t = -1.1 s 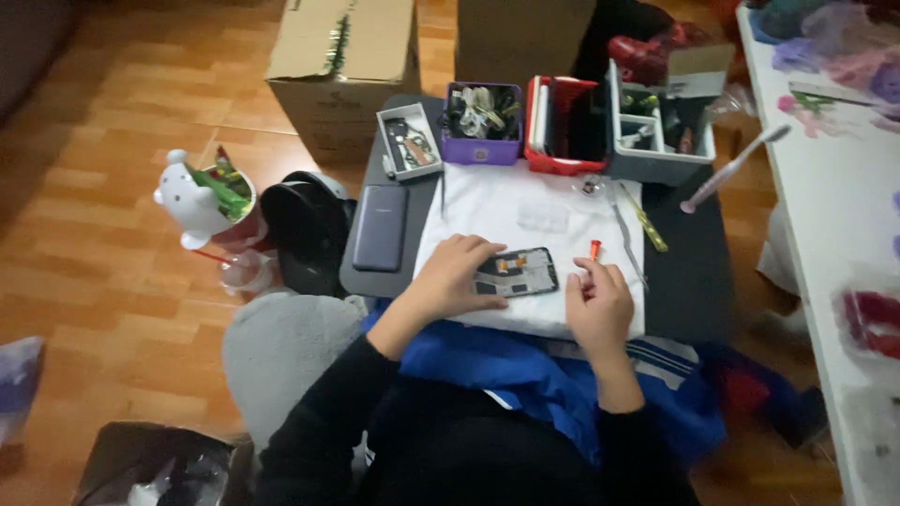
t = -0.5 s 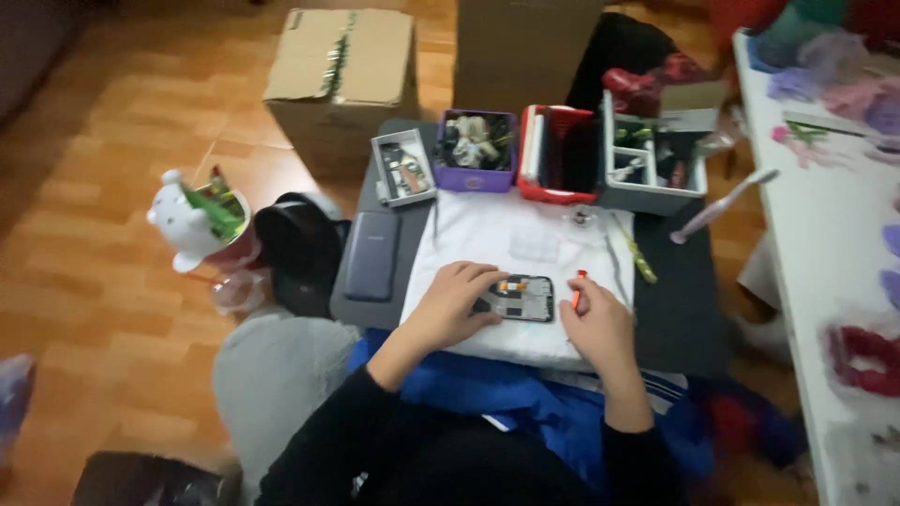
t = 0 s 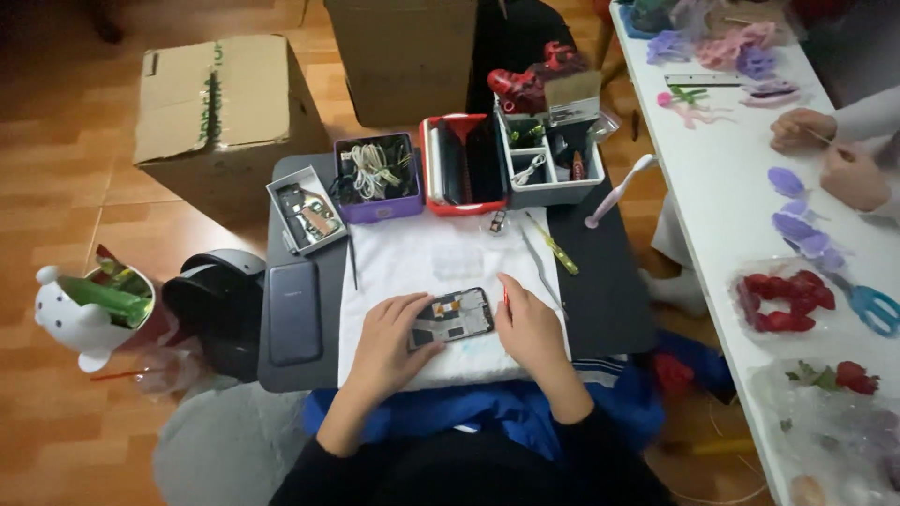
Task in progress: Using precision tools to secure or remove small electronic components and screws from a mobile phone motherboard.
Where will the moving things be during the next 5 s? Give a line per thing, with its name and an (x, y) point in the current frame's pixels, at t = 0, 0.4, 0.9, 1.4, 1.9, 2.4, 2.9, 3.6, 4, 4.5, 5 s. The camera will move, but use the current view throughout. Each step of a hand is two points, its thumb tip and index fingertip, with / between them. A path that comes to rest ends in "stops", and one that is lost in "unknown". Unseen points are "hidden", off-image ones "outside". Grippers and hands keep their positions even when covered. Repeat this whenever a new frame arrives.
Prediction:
red precision screwdriver: (506, 305) (501, 315) (510, 311) (510, 292) (527, 227) (527, 197) (515, 200) stops
opened phone chassis: (451, 318) (457, 310) (467, 303) (469, 294) (481, 293) (497, 296) stops
left hand: (441, 346)/(434, 298) (445, 337)/(441, 292) (457, 329)/(456, 284) (458, 321)/(455, 274) (472, 315)/(463, 276) (490, 320)/(483, 275) stops
right hand: (502, 305)/(500, 276) (506, 300)/(490, 276) (489, 337)/(489, 271) (521, 311)/(505, 262) (535, 231)/(542, 215) (539, 215)/(539, 199) (520, 223)/(520, 205) (518, 229)/(518, 206) stops

